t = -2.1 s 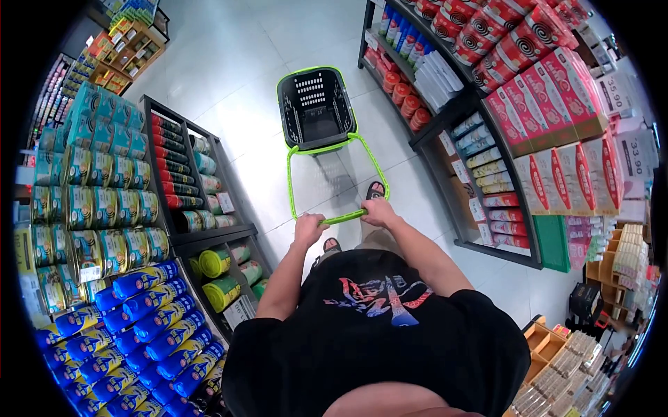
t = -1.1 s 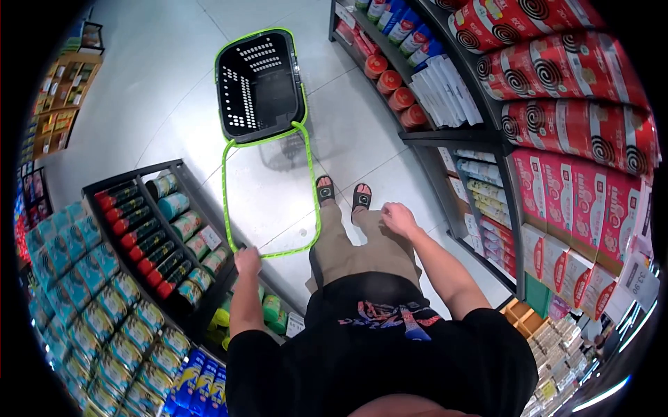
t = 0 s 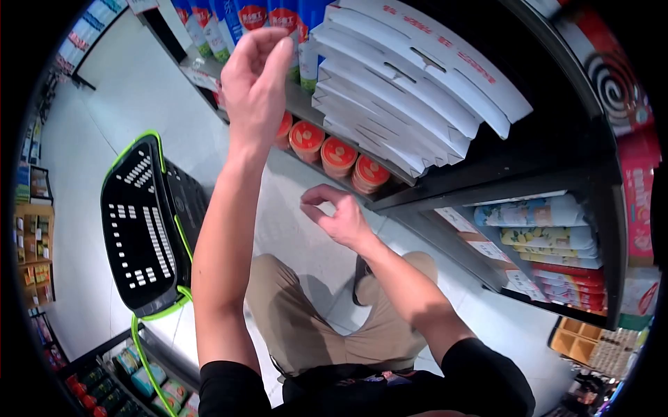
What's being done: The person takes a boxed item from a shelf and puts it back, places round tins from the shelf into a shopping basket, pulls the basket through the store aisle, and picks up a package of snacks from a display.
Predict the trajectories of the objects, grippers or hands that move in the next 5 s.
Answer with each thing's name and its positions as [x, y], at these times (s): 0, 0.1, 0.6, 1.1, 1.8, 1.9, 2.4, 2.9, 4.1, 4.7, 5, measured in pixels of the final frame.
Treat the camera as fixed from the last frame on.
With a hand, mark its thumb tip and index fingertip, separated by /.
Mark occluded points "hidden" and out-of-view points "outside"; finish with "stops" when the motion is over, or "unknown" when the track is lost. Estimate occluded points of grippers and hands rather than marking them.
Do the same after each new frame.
white and orange mosquito swatter box: [444, 52] [444, 52] [443, 64] [383, 110] [285, 257] [263, 275] [242, 278] [271, 279] [380, 169] [478, 107] [510, 123]
left hand: [286, 42]/[288, 33] [317, 7]/[316, 4] [334, 11]/[336, 10] [226, 95]/[256, 61] [118, 148]/[174, 134] [103, 159]/[161, 143] [130, 252]/[166, 175] [134, 238]/[169, 168] [224, 122]/[280, 97] [402, 51]/[397, 50] [410, 36]/[402, 56]
right hand: [308, 210]/[309, 203] [322, 206]/[324, 197] [370, 219]/[374, 212] [527, 203]/[483, 157] [450, 363]/[423, 256] [425, 381]/[400, 265] [341, 377]/[335, 281] [306, 402]/[317, 311] [520, 226]/[488, 177] [323, 208]/[322, 187] [309, 239]/[304, 214]

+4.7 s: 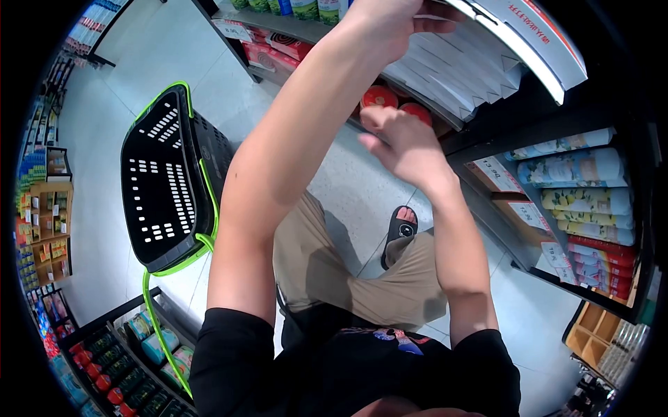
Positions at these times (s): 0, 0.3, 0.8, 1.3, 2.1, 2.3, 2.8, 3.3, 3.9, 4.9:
black shopping basket with green handles: [170, 182] [170, 182] [170, 182] [170, 182] [170, 182] [170, 182] [170, 182] [170, 182] [170, 181] [210, 202]
white and orange mosquito swatter box: [527, 36] [557, 55] stops
left hand: outside outside [344, 87]/[348, 93] [377, 107]/[369, 109] [369, 107]/[364, 108] [369, 108]/[364, 111] [373, 104]/[368, 105] [326, 95]/[324, 94] [195, 133]/[173, 129] [237, 249]/[237, 222]
right hand: [370, 136]/[369, 115] [351, 176]/[345, 149] [361, 180]/[374, 171] [354, 190]/[356, 175] [350, 190]/[352, 175] [349, 190]/[351, 175] [345, 194]/[346, 178] [345, 193]/[338, 171] [340, 198]/[333, 176] [328, 192]/[322, 173]

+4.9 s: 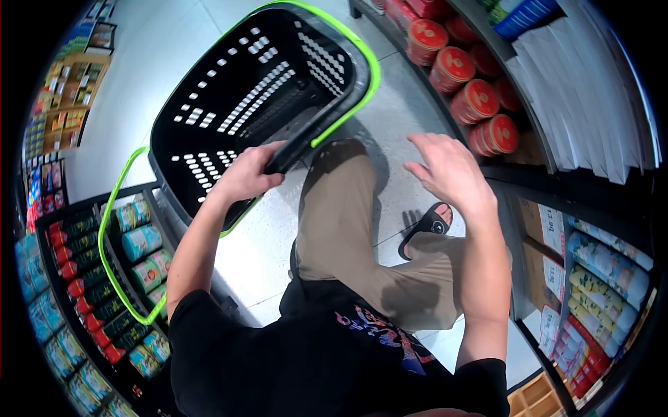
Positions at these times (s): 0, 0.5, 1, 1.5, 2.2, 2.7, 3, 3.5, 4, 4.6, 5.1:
black shopping basket with green handles: [261, 113] [272, 117] [278, 115] stops
left hand: [279, 178]/[291, 148] [279, 187]/[291, 156] [306, 171]/[309, 149] [459, 150]/[461, 147] [471, 132]/[469, 124] [480, 132]/[478, 128] [480, 127]/[479, 127] [490, 126]/[488, 128] [490, 126]/[487, 128] [495, 127]/[490, 133] [496, 133]/[490, 128]
right hand: [414, 163]/[417, 141] [409, 160]/[411, 135] [454, 187]/[464, 163] [500, 153]/[514, 155] [508, 133]/[517, 140] [515, 135]/[514, 142] [510, 138]/[507, 144] [509, 138]/[507, 144] [504, 139]/[507, 142] [498, 141]/[503, 147] [496, 147]/[500, 151]

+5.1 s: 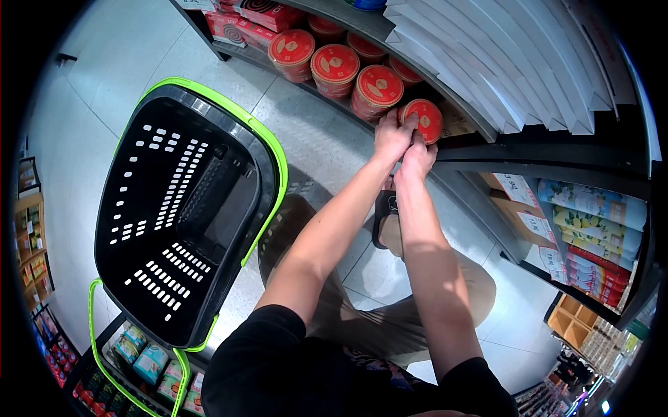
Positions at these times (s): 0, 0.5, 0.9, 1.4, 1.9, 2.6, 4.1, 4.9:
round red tin stack: [421, 122] [431, 142] [277, 184] [160, 188] [219, 172] [225, 168] stops
round red tin stack: hidden [406, 127] [406, 127] [406, 127] [406, 127] [406, 127] [416, 119] [439, 164]
left hand: [412, 116]/[403, 112] [423, 139]/[410, 122] [274, 225]/[249, 182] [151, 178]/[161, 176] [214, 166]/[214, 170] [220, 173]/[220, 172] [415, 142]/[427, 107] [432, 181]/[439, 127]
right hand: [418, 132]/[424, 132] [433, 153]/[430, 143] [314, 194]/[325, 145] [201, 250]/[197, 227] [215, 237]/[221, 228] [219, 233]/[223, 224] [313, 307]/[300, 298] [316, 294]/[314, 289]

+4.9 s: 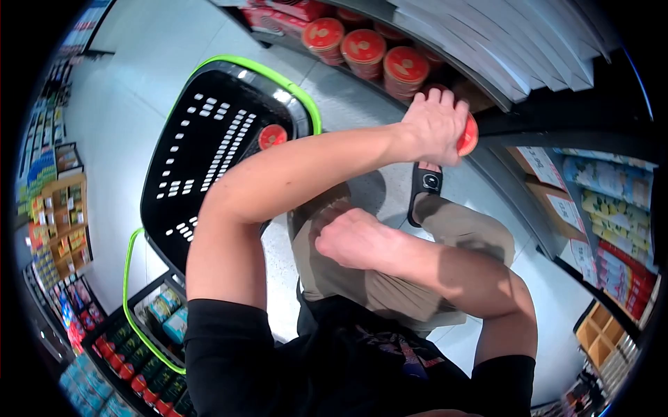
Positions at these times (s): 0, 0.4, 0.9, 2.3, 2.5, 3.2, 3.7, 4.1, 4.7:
round red tin stack: [459, 133] [288, 107] [258, 127] [268, 138] [268, 138] [260, 136] stops
round red tin stack: hidden [435, 102] [435, 102] [435, 102] [435, 102] [435, 102] [443, 102] [441, 107] [439, 121]
left hand: [451, 148]/[455, 98] [278, 138]/[284, 65] [263, 134]/[248, 110] [280, 150]/[259, 124] [280, 149]/[259, 123] [318, 67]/[324, 42] [444, 119]/[449, 92] [439, 113]/[442, 85] [423, 135]/[429, 98]
right hand: [336, 246]/[335, 243] [317, 245]/[302, 235] [340, 244]/[324, 231] [353, 230]/[338, 215] [351, 231]/[336, 216] [346, 239]/[338, 226] [355, 256]/[345, 239] [353, 249]/[331, 226] [340, 243]/[334, 235]

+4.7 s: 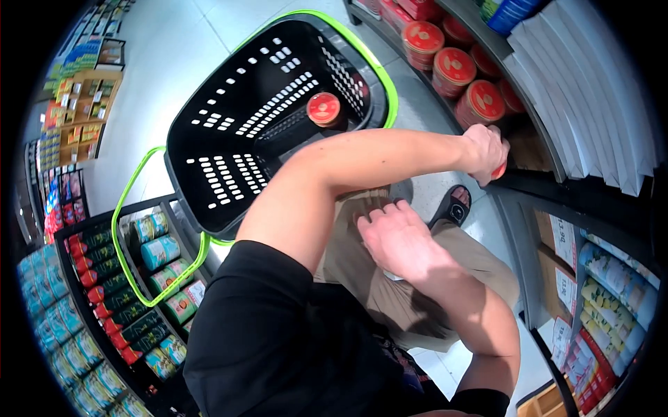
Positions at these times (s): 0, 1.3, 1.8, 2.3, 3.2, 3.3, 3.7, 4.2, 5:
round red tin stack: [324, 108] [324, 108] [324, 108] [324, 108] [324, 108] [324, 108] [324, 108] [324, 108] [307, 99]
round red tin stack: [495, 163] [325, 106] hidden hidden [303, 114] [302, 117] [299, 118] [296, 124] [296, 124]
left hand: [481, 169]/[498, 139] [326, 119]/[316, 88] [339, 126]/[339, 107] [337, 139]/[341, 130] [331, 121]/[322, 120] [333, 115]/[328, 122] [331, 120]/[329, 126] [319, 102]/[323, 114] [311, 98]/[317, 110]
right hand: [374, 236]/[370, 226] [378, 247]/[373, 222] [383, 237]/[373, 219] [384, 245]/[379, 222] [386, 234]/[380, 219] [385, 231]/[380, 219] [381, 233]/[376, 219] stops

